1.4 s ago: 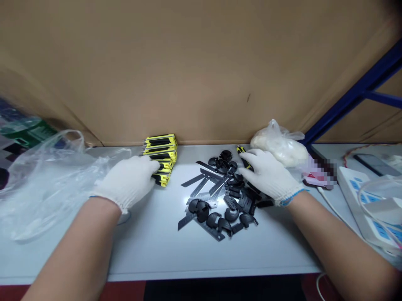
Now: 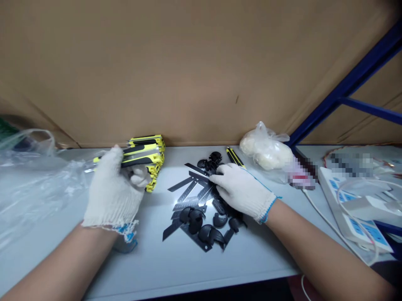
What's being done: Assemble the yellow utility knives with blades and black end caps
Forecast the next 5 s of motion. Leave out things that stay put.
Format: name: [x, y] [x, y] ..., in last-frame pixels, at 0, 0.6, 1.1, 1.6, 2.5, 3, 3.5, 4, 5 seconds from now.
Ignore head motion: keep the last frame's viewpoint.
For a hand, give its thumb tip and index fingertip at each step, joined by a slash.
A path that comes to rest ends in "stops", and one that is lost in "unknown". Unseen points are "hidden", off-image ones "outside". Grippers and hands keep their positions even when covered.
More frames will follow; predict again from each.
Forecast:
yellow and black knife handle: [129, 156] [125, 164] [123, 169] [132, 171] [136, 172] hidden hidden hidden hidden
yellow and black utility knife: hidden hidden [143, 158] [143, 158] [143, 154] [174, 174] [176, 175] [196, 180] [181, 177]
dark snap-off blade: hidden hidden hidden hidden hidden [218, 170] [217, 171] [211, 177] [211, 174]
right hand: [220, 184]/[213, 183] [219, 186]/[224, 189] [226, 189]/[227, 190] [225, 190]/[227, 192] [228, 183]/[228, 188] [238, 169]/[233, 165] [236, 171]/[231, 168] [222, 175]/[217, 174] [230, 175]/[222, 171]

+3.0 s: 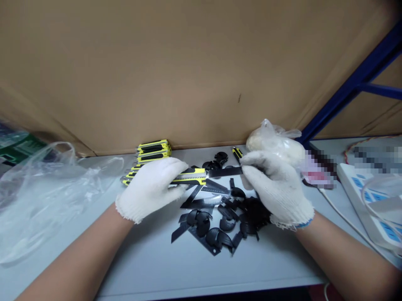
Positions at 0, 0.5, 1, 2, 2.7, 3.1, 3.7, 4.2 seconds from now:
yellow and black utility knife: [181, 176] [182, 178] [203, 183] [188, 179] [186, 180] [194, 185] [200, 188] [188, 174]
dark snap-off blade: [224, 171] [223, 173] [217, 179] [217, 175] [218, 176] [209, 183] [209, 187] hidden
left hand: [179, 184]/[186, 174] [181, 185]/[187, 176] [191, 191]/[195, 189] [189, 188]/[188, 186] [188, 188]/[187, 187] [190, 191]/[193, 190] [193, 193]/[199, 190] [186, 183]/[188, 179]
right hand: [245, 170]/[239, 166] [243, 172]/[237, 169] [228, 177]/[223, 176] [237, 176]/[229, 173] [233, 180]/[232, 178] [223, 185]/[219, 182] [222, 184]/[222, 183] [236, 195]/[230, 193]

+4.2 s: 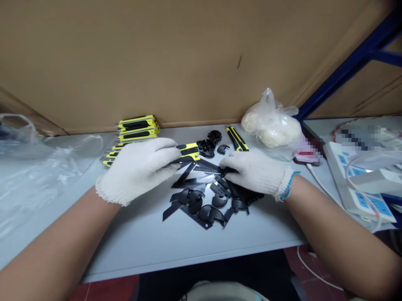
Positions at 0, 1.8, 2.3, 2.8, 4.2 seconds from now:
yellow and black utility knife: [178, 153] [194, 167] [194, 168] [196, 171] [218, 159]
black end cap: hidden [218, 166] [218, 168] [218, 169] [229, 192]
right hand: [229, 174]/[223, 172] [216, 168]/[227, 177] [214, 170]/[223, 178] [211, 173]/[221, 181] [213, 157]/[210, 172]

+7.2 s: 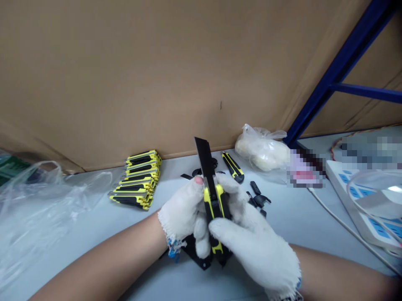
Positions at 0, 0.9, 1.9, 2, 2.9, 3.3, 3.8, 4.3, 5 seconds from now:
yellow and black utility knife: [215, 216] [230, 188] [229, 191] [227, 190] [219, 192] [218, 193] [217, 189] [216, 192] [211, 177]
dark snap-off blade: [203, 156] [219, 141] [219, 149] [224, 143] [205, 155] [203, 161] [199, 159] [200, 160] [194, 149]
black end cap: [223, 257] [237, 219] [236, 221] [228, 222] [233, 225] [234, 227] [234, 218] [231, 223] [226, 207]
right hand: [208, 224]/[198, 206] [223, 164]/[219, 178] [222, 169]/[216, 177] [225, 165]/[212, 173] [213, 176]/[210, 195] [213, 192]/[211, 190] [214, 189]/[209, 187] [218, 202]/[208, 192] [212, 183]/[217, 201]

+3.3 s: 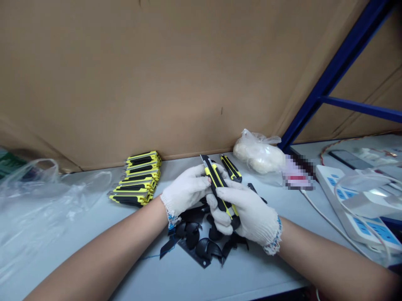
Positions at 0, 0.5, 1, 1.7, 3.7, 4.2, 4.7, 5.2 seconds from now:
yellow and black utility knife: [220, 192] [219, 189] [218, 190] [213, 177] [222, 180] [223, 174] [218, 186] [217, 189]
dark snap-off blade: [206, 161] [202, 160] [204, 161] [198, 150] [207, 149] [214, 142] [206, 144] [200, 150]
black end cap: [235, 223] [234, 216] [233, 219] [227, 205] [234, 208] [232, 202] [226, 214] [229, 215]
left hand: [216, 180]/[223, 172] [215, 178]/[219, 169] [211, 176]/[219, 168] [210, 164]/[214, 155] unknown
right hand: [216, 191]/[213, 189] [215, 188]/[210, 186] [220, 200]/[211, 191] [214, 183]/[218, 200] [220, 176]/[218, 182] [222, 179]/[220, 173] [214, 180]/[210, 181] [212, 182]/[211, 188]

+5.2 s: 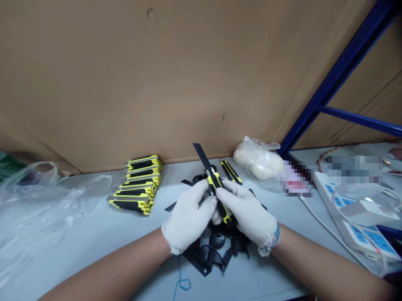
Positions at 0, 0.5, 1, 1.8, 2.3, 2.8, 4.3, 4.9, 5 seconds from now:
yellow and black utility knife: [219, 196] [227, 192] [236, 199] [230, 195] [241, 176] [248, 168] [237, 177] [239, 178] [235, 184]
dark snap-off blade: [202, 156] [215, 149] [229, 154] [220, 163] [231, 146] [241, 146] [228, 153] [230, 154] [224, 159]
black end cap: [231, 222] [235, 221] [240, 230] [237, 221] [249, 203] [256, 192] [245, 199] [247, 203] [246, 208]
pile of black caps and blades: [212, 232] [212, 232] [212, 232] [212, 232] [212, 227] [215, 212] [184, 206] [187, 202] [187, 204]
left hand: [213, 198]/[221, 186] [218, 207]/[224, 193] [237, 236]/[233, 213] [228, 222]/[226, 202] [221, 208]/[216, 197] [276, 281]/[272, 238] [223, 282]/[227, 259] [182, 274]/[197, 262] [162, 264]/[178, 240]
right hand: [213, 189]/[213, 194] [225, 174]/[221, 188] [230, 168]/[226, 188] [221, 180]/[223, 189] [234, 172]/[230, 166] [244, 171]/[241, 161] [229, 174]/[227, 172] [233, 179]/[232, 172] [232, 186]/[229, 175]

